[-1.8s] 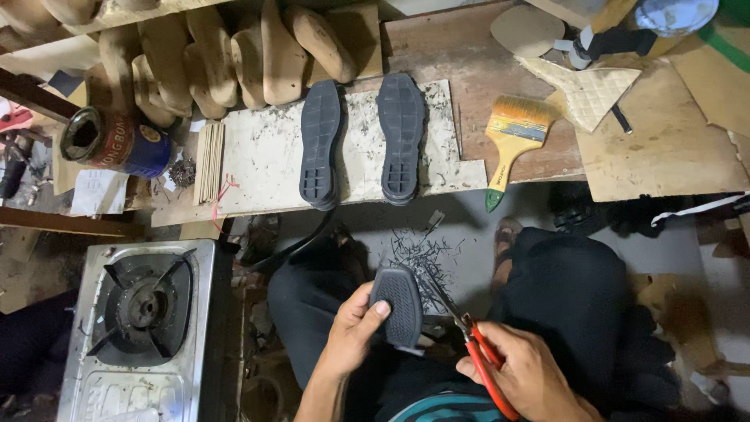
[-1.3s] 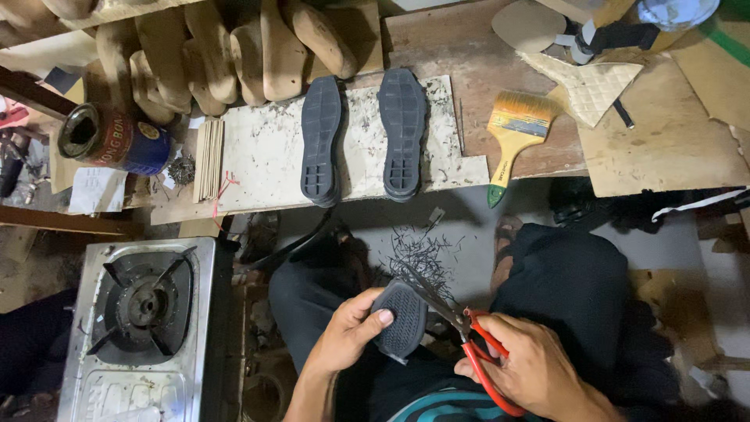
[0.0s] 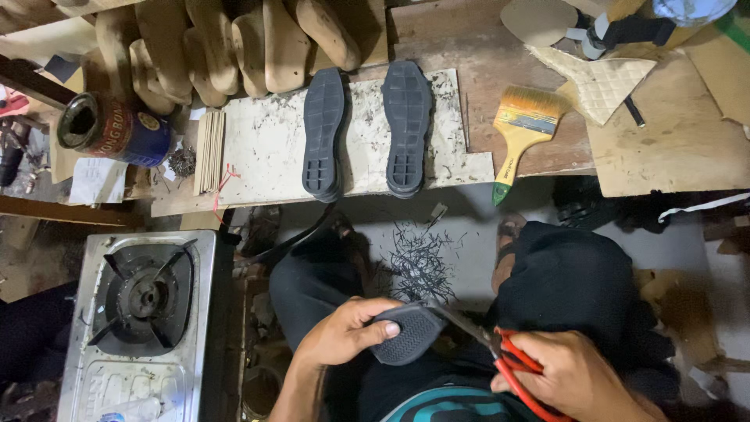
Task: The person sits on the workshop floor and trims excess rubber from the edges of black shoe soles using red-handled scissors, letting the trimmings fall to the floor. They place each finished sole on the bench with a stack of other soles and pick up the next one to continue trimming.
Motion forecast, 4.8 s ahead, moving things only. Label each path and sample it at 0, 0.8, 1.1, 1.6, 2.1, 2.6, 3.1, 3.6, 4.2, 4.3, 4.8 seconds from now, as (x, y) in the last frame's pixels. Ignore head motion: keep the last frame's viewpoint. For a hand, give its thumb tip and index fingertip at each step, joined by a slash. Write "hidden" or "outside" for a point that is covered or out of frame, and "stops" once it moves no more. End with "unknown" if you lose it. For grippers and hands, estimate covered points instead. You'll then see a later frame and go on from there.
red-handled scissors: (497, 348) (487, 303) (486, 351) (470, 352) (469, 350) (468, 349) (467, 355) (470, 360) (468, 355) stops
black rubber shoe sole: (407, 334) (415, 294) (335, 264) (356, 280) (357, 282) (355, 285) (355, 286) (355, 287) (366, 292) (369, 292) (382, 296)
left hand: (397, 331)/(411, 319) (411, 306)/(418, 282) (351, 278)/(340, 249) (368, 294)/(353, 254) (368, 297)/(355, 259) (369, 300)/(351, 260) (368, 302)/(351, 262) (368, 305)/(352, 264) (380, 313)/(369, 269) (380, 314)/(370, 270) (383, 317)/(384, 275)
right hand: (492, 382)/(500, 345) (467, 339)/(471, 321) (493, 387)/(484, 363) (458, 381)/(472, 351) (458, 385)/(473, 325) (460, 385)/(470, 325) (459, 391)/(469, 350) (461, 391)/(469, 364) (460, 385)/(470, 355) (458, 389)/(473, 359) (460, 387)/(470, 349)

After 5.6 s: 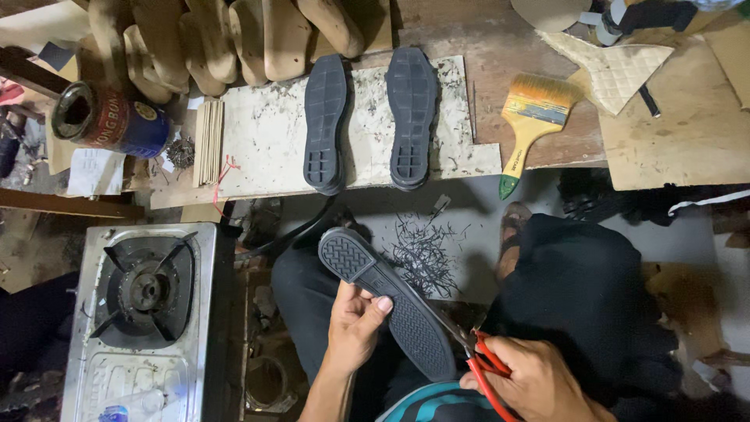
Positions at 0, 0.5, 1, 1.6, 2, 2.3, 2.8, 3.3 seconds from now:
red-handled scissors: (471, 348) (468, 349) (471, 354) (467, 351) (468, 349) (465, 336) (469, 337) (458, 309)
black rubber shoe sole: (390, 302) (397, 308) (398, 311) (415, 319) (423, 320) (427, 322) (408, 283) (428, 315)
left hand: (388, 302)/(379, 265) (396, 306)/(390, 272) (392, 305)/(385, 267) (415, 316)/(417, 282) (423, 323)/(426, 289) (428, 327)/(432, 293) (389, 272)/(393, 251) (413, 297)/(417, 274)
right hand: (462, 380)/(474, 350) (462, 383)/(470, 338) (468, 389)/(474, 364) (459, 379)/(466, 355) (463, 371)/(465, 340) (462, 351)/(460, 335) (467, 367)/(480, 350) (443, 341)/(461, 305)

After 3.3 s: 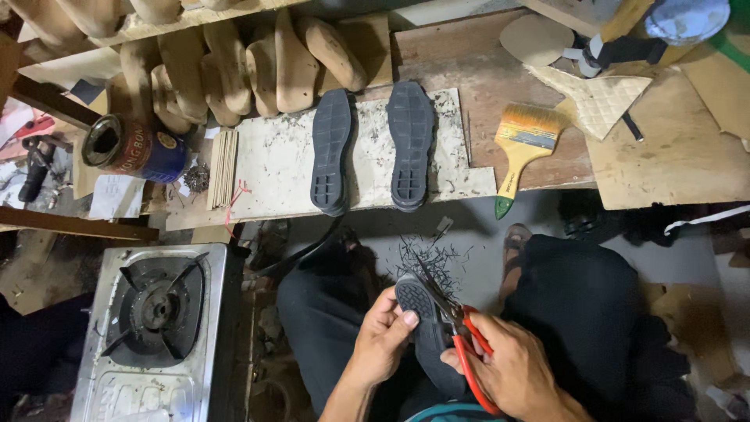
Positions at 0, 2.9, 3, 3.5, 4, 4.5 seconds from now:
red-handled scissors: (458, 325) hidden (485, 323) (479, 326) (488, 321) (505, 327)
black rubber shoe sole: (429, 332) (422, 312) (422, 324) (425, 336) (427, 338) (320, 141)
left hand: (415, 314)/(418, 292) (383, 281)/(403, 255) (379, 287)/(401, 261) (398, 299)/(413, 267) (412, 298)/(421, 268) (331, 186)/(291, 173)

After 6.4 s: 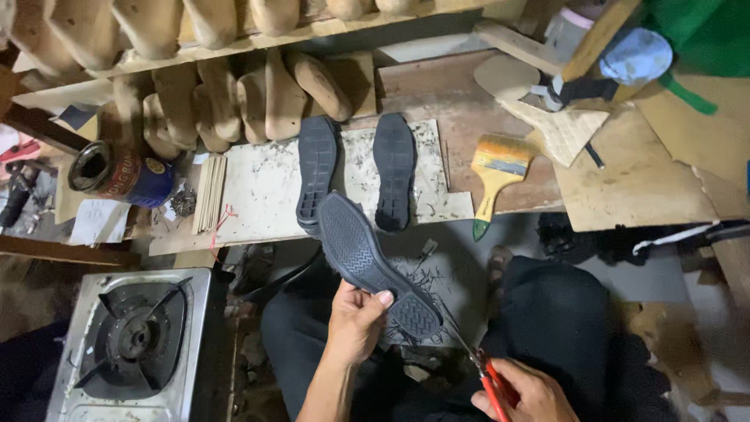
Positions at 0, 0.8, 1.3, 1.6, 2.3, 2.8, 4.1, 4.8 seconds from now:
red-handled scissors: (479, 361) (465, 380) (465, 379) (462, 380) (481, 384) (495, 390) (480, 357) (475, 354)
black rubber shoe sole: (375, 267) (368, 284) (375, 292) (390, 300) (405, 312) (411, 310) (435, 337) (426, 342)
left hand: (392, 292)/(381, 266) (384, 317)/(377, 287) (390, 322)/(384, 290) (400, 335)/(396, 300) (407, 319)/(406, 301) (411, 320)/(410, 296) (433, 352)/(436, 327) (415, 329)/(421, 307)
right hand: (473, 394)/(480, 365) (463, 415)/(471, 390) (461, 414)/(470, 390) (461, 405)/(460, 381) (472, 392)/(479, 403) (472, 389)/(465, 383) (479, 365)/(461, 365) (469, 377)/(467, 362)

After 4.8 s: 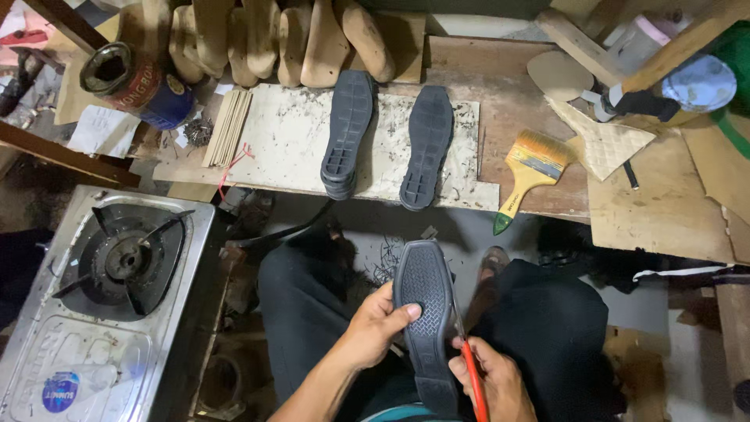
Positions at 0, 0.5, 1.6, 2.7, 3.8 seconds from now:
red-handled scissors: (464, 343) (458, 342) (459, 351) (462, 339) (481, 366)
black rubber shoe sole: (427, 322) (423, 318) (402, 303) (400, 325) (402, 335)
left hand: (419, 308)/(427, 287) (414, 310)/(423, 288) (390, 297)/(400, 285) (392, 318)/(402, 307) (396, 331)/(405, 325)
right hand: (455, 363)/(453, 350) (444, 359)/(455, 349) (450, 379)/(459, 358) (446, 379)/(463, 334) (474, 415)/(487, 365)

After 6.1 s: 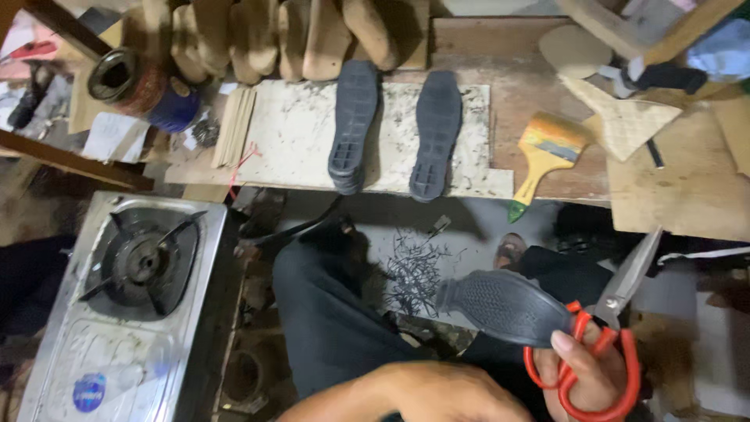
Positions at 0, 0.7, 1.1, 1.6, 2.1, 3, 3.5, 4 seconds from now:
red-handled scissors: (606, 316) (482, 341) (475, 345) (474, 347) (474, 348) (478, 361) (479, 361) (471, 358)
black rubber shoe sole: (506, 307) (386, 270) (380, 278) (377, 279) (373, 279) (377, 286) (389, 292) (390, 297)
left hand: outside (402, 290)/(389, 258) (398, 298)/(387, 266) (395, 302)/(381, 268) (394, 303)/(381, 270) (393, 309)/(382, 278) (406, 325)/(401, 290) (405, 311)/(402, 278)
right hand: (560, 342)/(556, 349) (472, 374)/(485, 331) (459, 387)/(479, 327) (460, 388)/(480, 331) (462, 387)/(480, 330) (468, 401)/(479, 349) (471, 398)/(482, 349) (461, 392)/(474, 352)

